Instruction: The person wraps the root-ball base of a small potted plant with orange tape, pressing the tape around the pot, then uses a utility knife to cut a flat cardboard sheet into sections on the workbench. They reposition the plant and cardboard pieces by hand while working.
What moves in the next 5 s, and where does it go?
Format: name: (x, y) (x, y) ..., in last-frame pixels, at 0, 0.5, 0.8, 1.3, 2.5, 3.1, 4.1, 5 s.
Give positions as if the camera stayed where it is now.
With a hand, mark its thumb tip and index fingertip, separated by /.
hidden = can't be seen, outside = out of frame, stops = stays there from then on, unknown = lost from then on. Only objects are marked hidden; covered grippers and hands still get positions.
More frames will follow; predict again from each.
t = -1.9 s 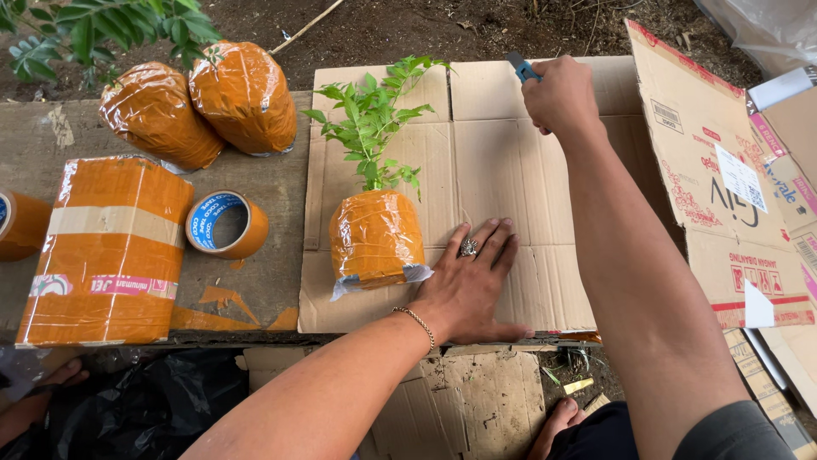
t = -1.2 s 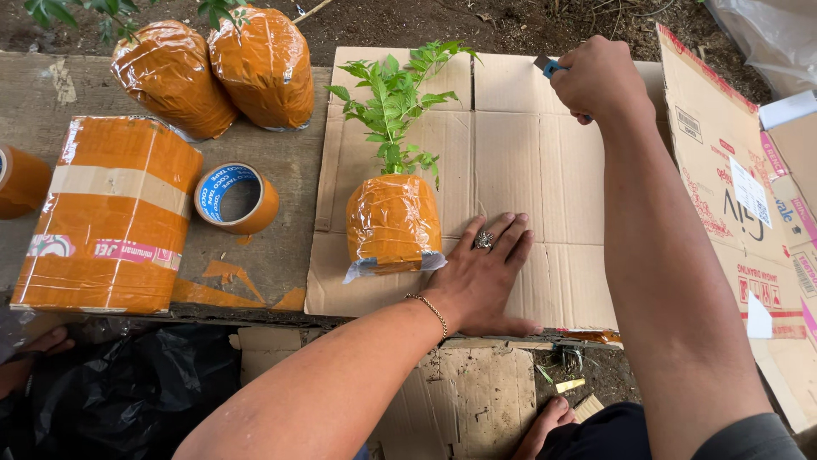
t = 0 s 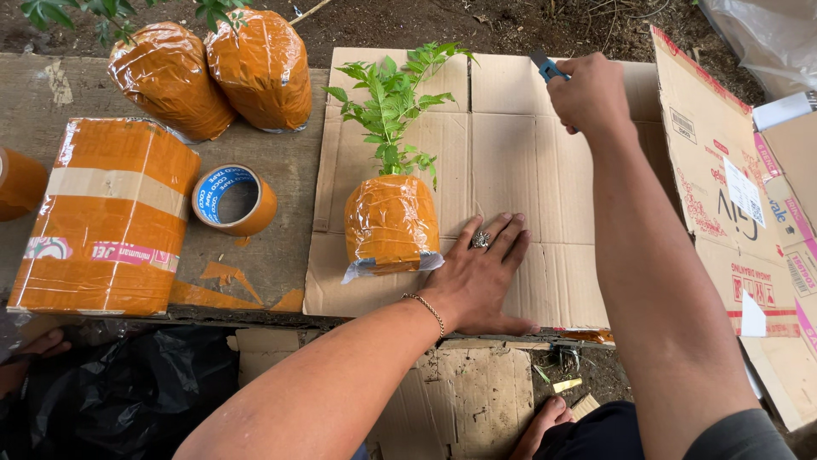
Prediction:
blue utility knife: (550, 70) (549, 68) (549, 69) (551, 77) (557, 98) (558, 109) (596, 34) (550, 68)
right hand: (560, 83)/(556, 68) (565, 78)/(556, 81) (564, 78)/(556, 88) (565, 84)/(559, 93) (577, 101)/(568, 116) (579, 115)/(573, 125) (615, 68)/(606, 54) (560, 78)/(555, 88)

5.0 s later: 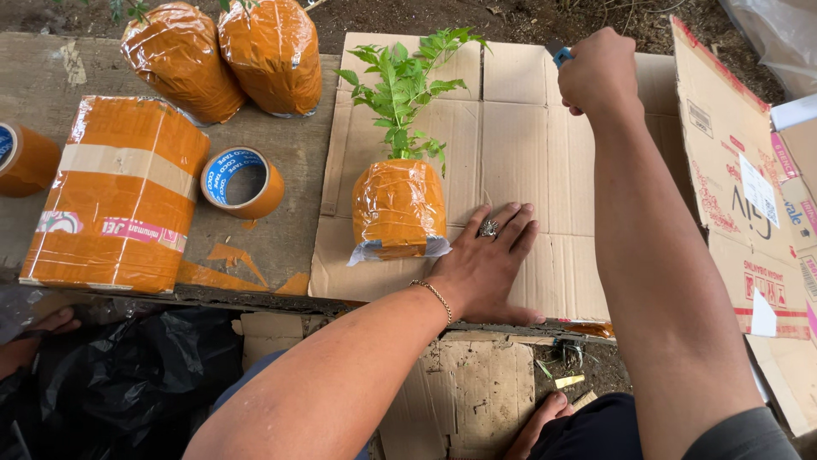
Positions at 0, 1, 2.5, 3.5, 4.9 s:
blue utility knife: (563, 57) (567, 94) (585, 269) (645, 227) (653, 225)
small leafy plant with orange-taped base: (400, 194) (400, 194) (400, 194) (400, 194) (568, 188)
left hand: (540, 323)/(529, 219) (543, 320)/(531, 218) (544, 319)/(535, 213) (491, 247)/(503, 189) (546, 171)/(522, 179)
right hand: (573, 68)/(567, 79) (590, 99)/(576, 111) (608, 290)/(591, 277) (633, 264)/(640, 266) (635, 250)/(634, 263)

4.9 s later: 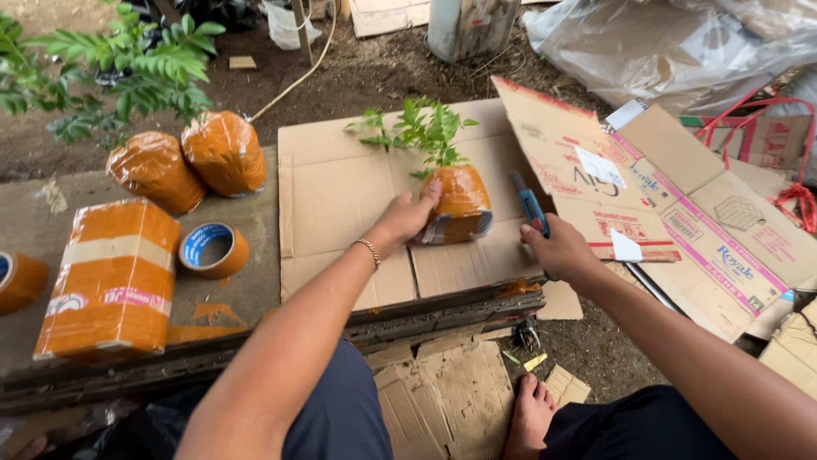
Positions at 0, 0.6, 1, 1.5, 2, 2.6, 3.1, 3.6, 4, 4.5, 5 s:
blue utility knife: (531, 208) (502, 232) (543, 228) (555, 199) (395, 288) (390, 285) (382, 287) (380, 285) (373, 274) (368, 270) (371, 280)
large flattened cardboard sheet with printed flap: (466, 185) (446, 199) (445, 199) (434, 198) (437, 195) (427, 198) stops
left hand: (444, 189)/(435, 203) (326, 242)/(343, 228) (349, 253)/(336, 213) (347, 257)/(343, 227) (353, 233)/(337, 199) (348, 230)/(337, 199) (350, 230)/(338, 199) (350, 231)/(338, 199) (359, 236)/(337, 200) (366, 238)/(339, 198) (366, 237)/(339, 198)
right hand: (525, 229)/(531, 240) (508, 263)/(519, 251) (526, 244)/(541, 244) (547, 217)/(556, 219) (406, 309)/(409, 281) (402, 312)/(407, 288) (395, 313)/(398, 289) (390, 319)/(396, 290) (388, 296)/(395, 288) (382, 279)/(385, 282) (386, 289)/(385, 284)

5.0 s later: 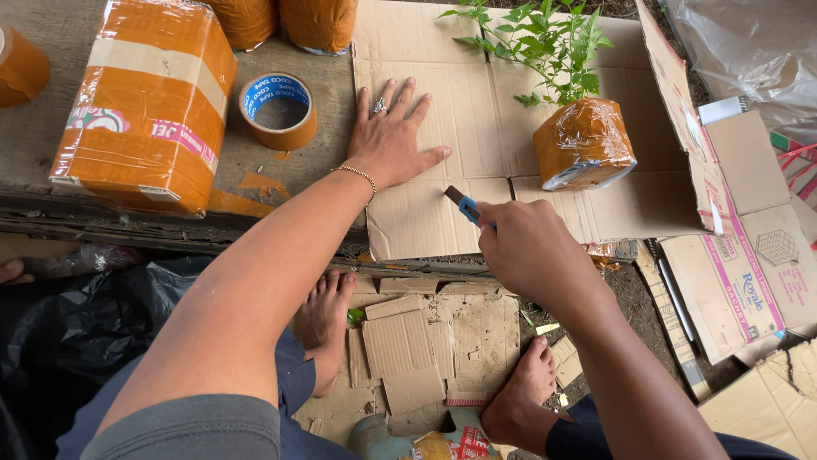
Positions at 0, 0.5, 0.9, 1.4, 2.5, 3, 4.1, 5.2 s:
blue utility knife: (467, 208) (470, 221) (472, 228) (479, 253) (471, 343) (499, 178) (447, 115) (433, 64)
left hand: (446, 153)/(424, 95) (446, 155)/(423, 95) (446, 154)/(423, 94) (447, 154)/(426, 94) (397, 123)/(398, 96) (430, 165)/(401, 90) (425, 164)/(393, 86) (408, 153)/(395, 87)
right hand: (488, 224)/(477, 217) (491, 238)/(481, 231) (494, 251)/(483, 246) (503, 274)/(490, 263) (491, 377)/(490, 372) (513, 199)/(514, 177) (452, 137)/(458, 114) (454, 77)/(456, 84)

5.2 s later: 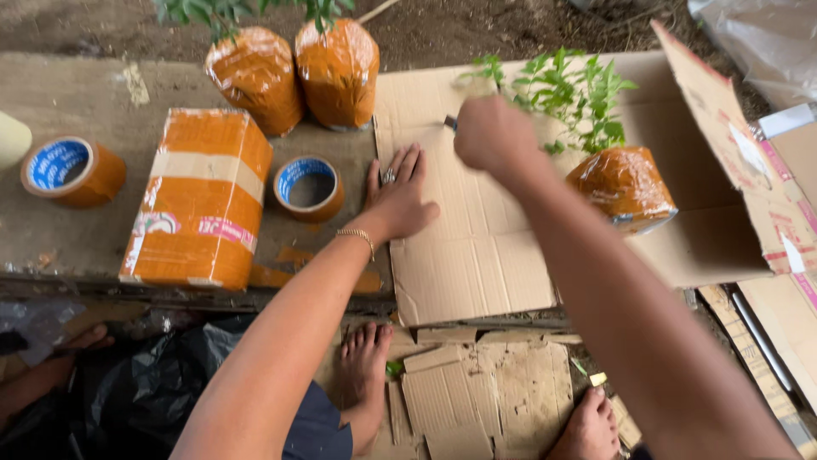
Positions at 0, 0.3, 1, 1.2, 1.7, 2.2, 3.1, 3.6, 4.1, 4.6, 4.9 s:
blue utility knife: (453, 124) (452, 118) (461, 135) (463, 145) (469, 164) (473, 179) (474, 196) (481, 212) (485, 228) (487, 242) (490, 249)
right hand: (474, 134)/(478, 139) (494, 122)/(487, 119) (500, 152)/(493, 153) (502, 158)/(493, 164) (505, 177)/(501, 186) (509, 196)/(503, 200) (496, 207)/(498, 210) (500, 220)/(501, 229) (504, 236)/(500, 241) (509, 255)/(503, 260) (506, 264)/(506, 266)

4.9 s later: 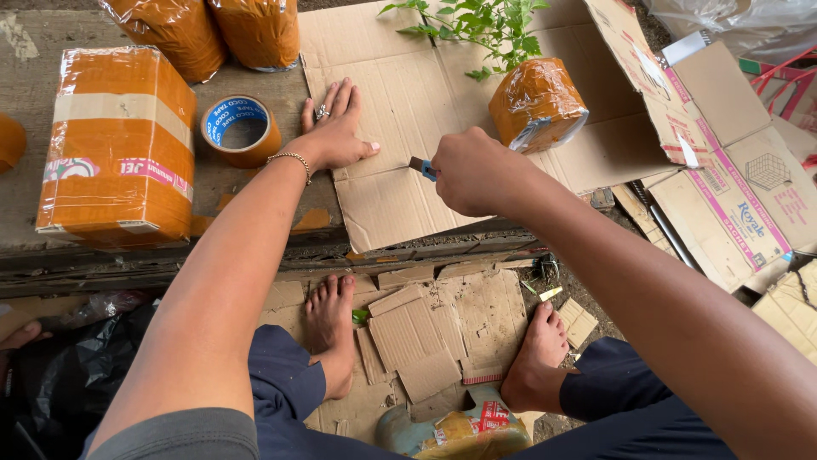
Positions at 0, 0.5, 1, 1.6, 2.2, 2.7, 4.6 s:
blue utility knife: (428, 169) (435, 176) (416, 38) (386, 31) (379, 29) (365, 0) hidden
left hand: (384, 150)/(355, 80) (382, 148)/(356, 83) (378, 150)/(356, 96) stops
right hand: (443, 180)/(445, 185) (453, 176)/(451, 178) (423, 53)/(425, 36) (394, 45)/(393, 33) (387, 37)/(386, 25) outside/(396, 5) unknown

